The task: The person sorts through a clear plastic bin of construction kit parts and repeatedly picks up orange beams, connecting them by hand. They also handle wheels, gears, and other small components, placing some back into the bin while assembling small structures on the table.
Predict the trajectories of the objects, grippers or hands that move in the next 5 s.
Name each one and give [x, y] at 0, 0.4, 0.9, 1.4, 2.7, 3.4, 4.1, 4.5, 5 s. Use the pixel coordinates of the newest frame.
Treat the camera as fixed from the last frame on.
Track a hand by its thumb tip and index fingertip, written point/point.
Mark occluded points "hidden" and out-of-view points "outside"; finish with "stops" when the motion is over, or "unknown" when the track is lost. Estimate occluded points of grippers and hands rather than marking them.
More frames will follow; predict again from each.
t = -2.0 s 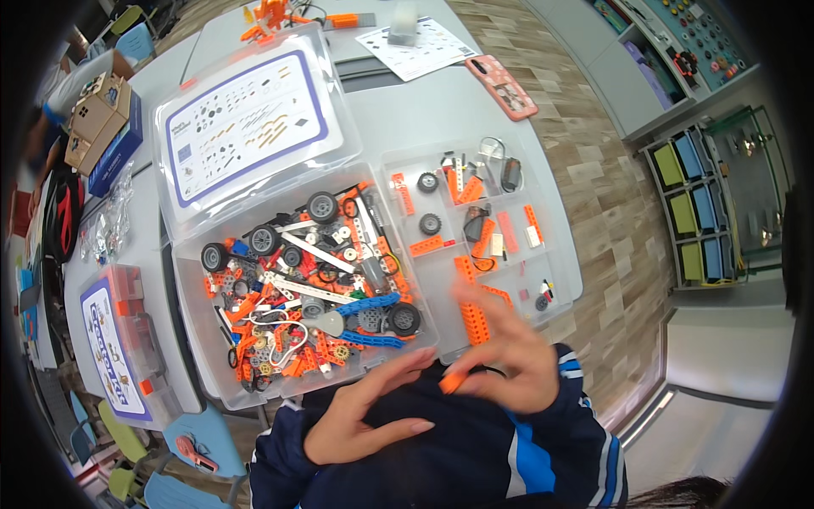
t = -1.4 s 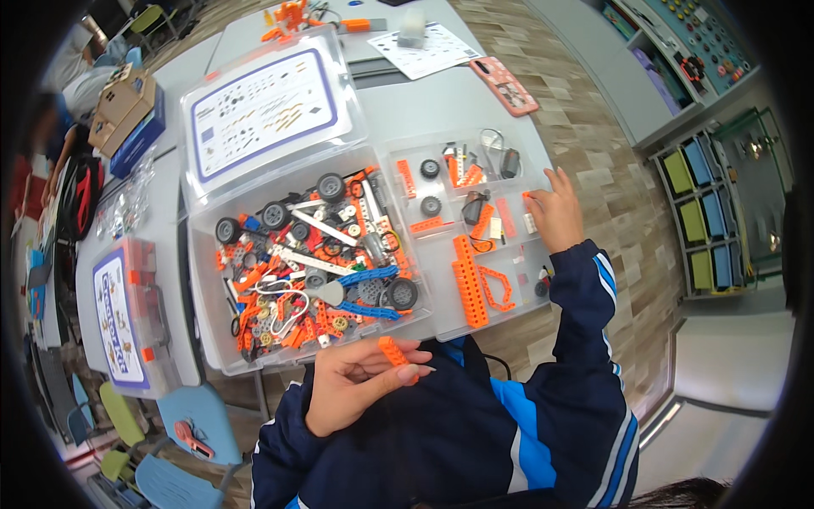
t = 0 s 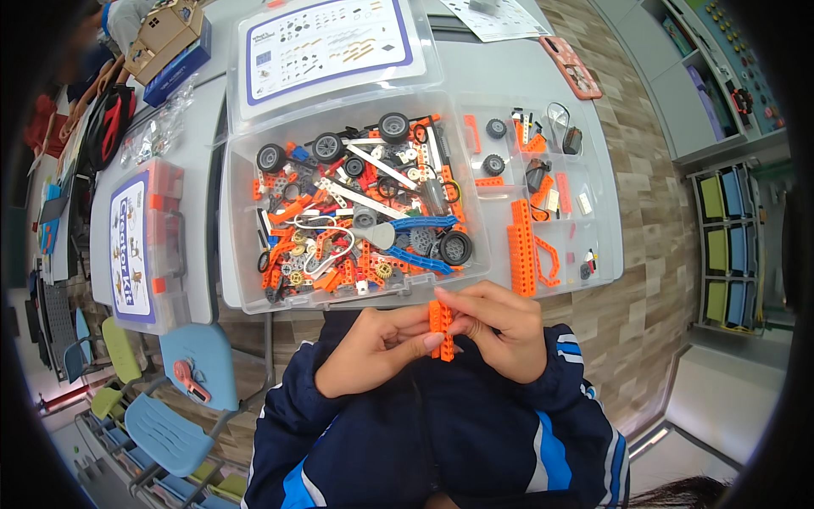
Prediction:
short orange beam: [435, 328] [451, 333] [489, 349] [517, 242] [523, 251] [502, 225] [494, 193] stops
short orange beam: [446, 332] [465, 328] [513, 334] [528, 226] [533, 236] [506, 212] [494, 188] stops
left hand: [435, 340]/[456, 313] [456, 363]/[474, 328] [490, 373]/[503, 350] [474, 304]/[478, 261] [483, 262]/[500, 238] [480, 245]/[490, 214] [400, 252]/[391, 213] [393, 260]/[386, 223] [387, 268]/[381, 231]
right hand: [450, 323]/[439, 292] [469, 331]/[455, 304] [515, 348]/[513, 328] [539, 253]/[543, 230] [549, 256]/[538, 249] [519, 229]/[516, 209] [504, 203]/[499, 185] [502, 202]/[499, 184] [504, 197]/[490, 174]

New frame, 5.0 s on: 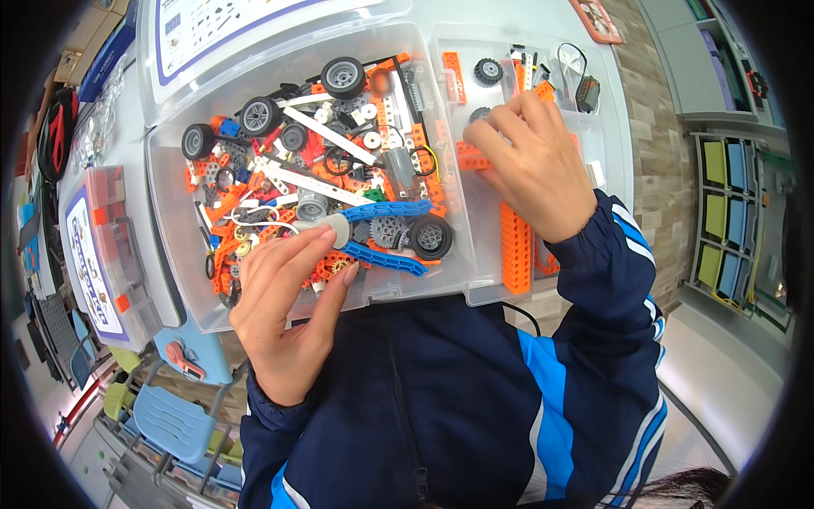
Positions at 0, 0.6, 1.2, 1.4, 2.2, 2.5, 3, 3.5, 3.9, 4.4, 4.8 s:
black wheel with gray hub: [342, 78] [342, 78] [342, 78] [342, 78] [342, 78] [342, 78] [342, 78] [342, 78] [354, 99] [366, 186] [366, 186]
left hand: [343, 273]/[328, 235] [338, 280]/[324, 245] [336, 277]/[321, 246] [336, 278]/[322, 248] [267, 293]/[247, 266] [194, 290]/[174, 266] [228, 203]/[222, 168] [245, 231]/[244, 188] [269, 155]/[273, 123] [340, 106]/[335, 94] [316, 123]/[313, 111]
right hand: [497, 161]/[479, 135] [497, 160]/[475, 132] [497, 161]/[478, 137] [493, 157]/[473, 136] [632, 210]/[652, 163] [652, 207]/[660, 185] [646, 214]/[648, 191] [399, 92]/[380, 72] [384, 110]/[366, 88] [417, 200]/[393, 173] [397, 70]/[393, 69]

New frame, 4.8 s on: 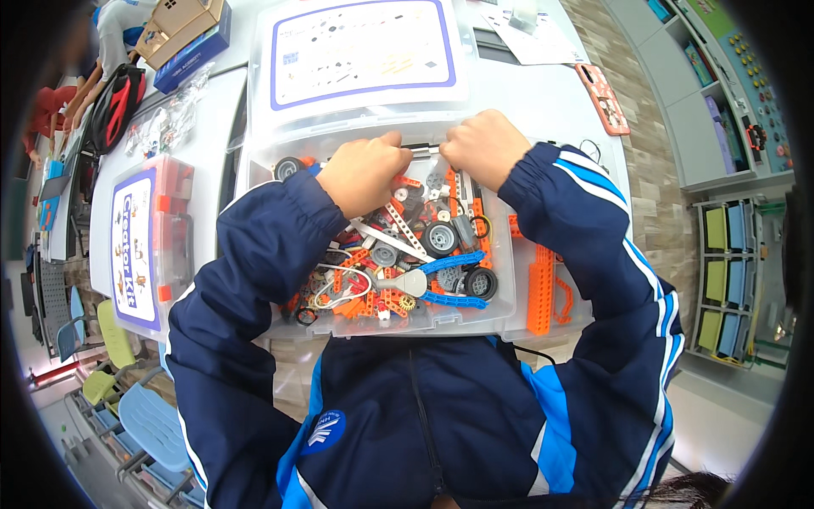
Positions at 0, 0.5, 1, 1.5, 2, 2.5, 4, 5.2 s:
orange perforated beam: hidden [395, 183] [386, 186] [371, 200] [358, 241] [371, 216] [216, 271] [246, 254]
orange perforated beam: hidden hidden [442, 178] [477, 191] [531, 232] [528, 227] hidden hidden
blue-handled gray pliers: [436, 281] [436, 281] [436, 281] [436, 281] [436, 281] [436, 281] [426, 219] [427, 181]
long white beam: [404, 229] [404, 229] [404, 229] [404, 229] [404, 229] [404, 229] [382, 176] hidden
left hand: [392, 182]/[392, 172] [403, 209]/[398, 187] [393, 205]/[398, 175] [377, 225]/[378, 195] [361, 247]/[367, 222] [376, 226]/[380, 197] [200, 282]/[206, 239] [231, 260]/[245, 221]
right hand: [461, 152]/[458, 151] [452, 161]/[443, 153] [462, 194]/[436, 157] [502, 187]/[499, 171] [551, 227]/[549, 223] [510, 221]/[504, 202] [442, 203]/[408, 181] [436, 237]/[426, 231]

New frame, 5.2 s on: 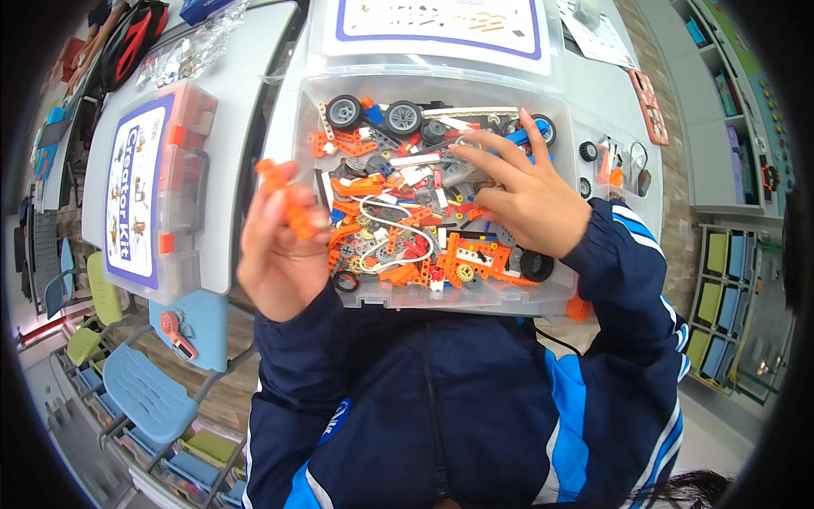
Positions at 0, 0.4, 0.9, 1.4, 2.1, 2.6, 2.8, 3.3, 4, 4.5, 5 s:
orange perforated beam: [286, 199] [388, 213] [366, 198] [341, 196] [242, 210] [254, 207] [268, 200] [401, 215] [220, 227] [218, 233] [402, 219]
orange studded beam: hidden [431, 220] [438, 193] [436, 162] [436, 162] [436, 162] [436, 162] [436, 162] [436, 162] hidden hidden
flat orange plate: hidden hidden hidden hidden [473, 197] [447, 203] [447, 203] [447, 203] hidden hidden hidden
white cord: [394, 237] [394, 237] [394, 237] [394, 237] [394, 237] [394, 237] [394, 237] [394, 237] [391, 234] [429, 170] [437, 171]
left hand: [268, 204]/[289, 160] [385, 218]/[398, 181] [367, 200]/[368, 160] [334, 201]/[333, 166] [224, 231]/[225, 183] [228, 224]/[238, 177] [246, 211]/[258, 170] [397, 214]/[399, 181] [205, 237]/[209, 192] [204, 244]/[210, 196] [401, 247]/[410, 197]
right hand: [497, 208]/[489, 200] [458, 212]/[421, 211] [447, 187]/[441, 161] [521, 273]/[511, 253] [510, 235]/[505, 217] [505, 249]/[495, 227] [492, 240]/[486, 221] [485, 196]/[468, 191] [431, 277]/[385, 261] [475, 229]/[442, 207] [507, 255]/[474, 210]

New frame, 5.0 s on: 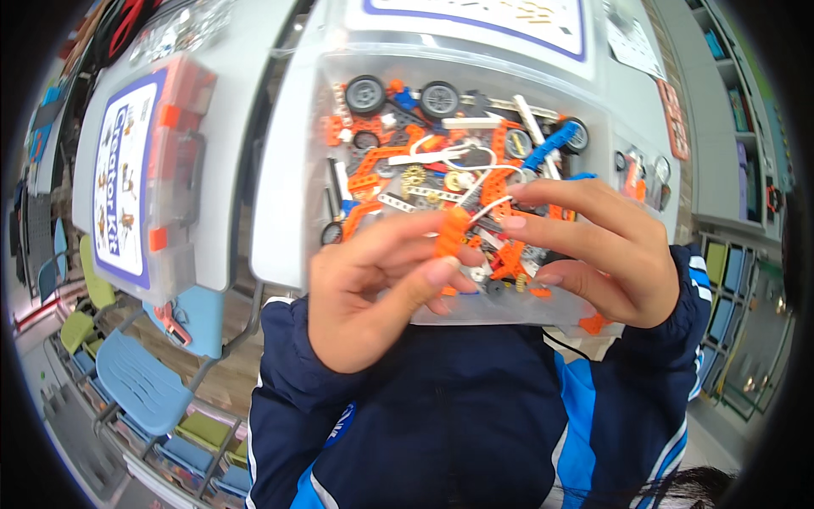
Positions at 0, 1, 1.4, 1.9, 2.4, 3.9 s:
orange perforated beam: [450, 244] [611, 236] [634, 234] [620, 238] [616, 232] [631, 240]
left hand: [436, 266]/[447, 207] [496, 251]/[504, 219] unknown
right hand: [544, 277]/[519, 230] [613, 238]/[617, 229] [633, 240]/[632, 226] [612, 247]/[619, 235] [603, 238]/[612, 231] [668, 297]/[686, 282]

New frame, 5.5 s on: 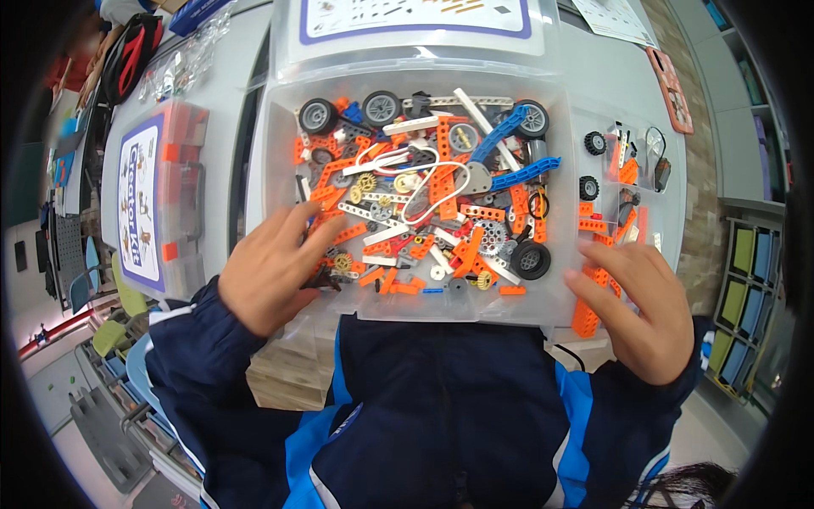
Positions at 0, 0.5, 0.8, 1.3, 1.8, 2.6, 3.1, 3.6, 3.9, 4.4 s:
small orange beam: hidden hidden hidden hidden [318, 266] [318, 266] [338, 266] [329, 247] [323, 250] [385, 298]
long orange beam: [444, 143] [444, 143] [444, 143] [444, 143] [444, 143] [444, 143] [444, 143] [444, 143] [439, 146] [402, 326]
left hand: [306, 289]/[344, 219] [333, 262]/[382, 221] [355, 266]/[417, 249] [314, 254]/[331, 209] [286, 265]/[281, 237] [317, 290]/[314, 256] [328, 273]/[328, 257] [331, 255]/[332, 213] [338, 270]/[322, 234] [398, 330]/[397, 265]
right hand: [602, 312]/[582, 275] [545, 268]/[542, 240] [534, 280]/[525, 246] [546, 256]/[524, 234] [551, 252]/[518, 228] [541, 236]/[517, 227] [542, 244]/[520, 231] [469, 146]/[457, 119] [445, 139]/[445, 123] [420, 316]/[400, 293]

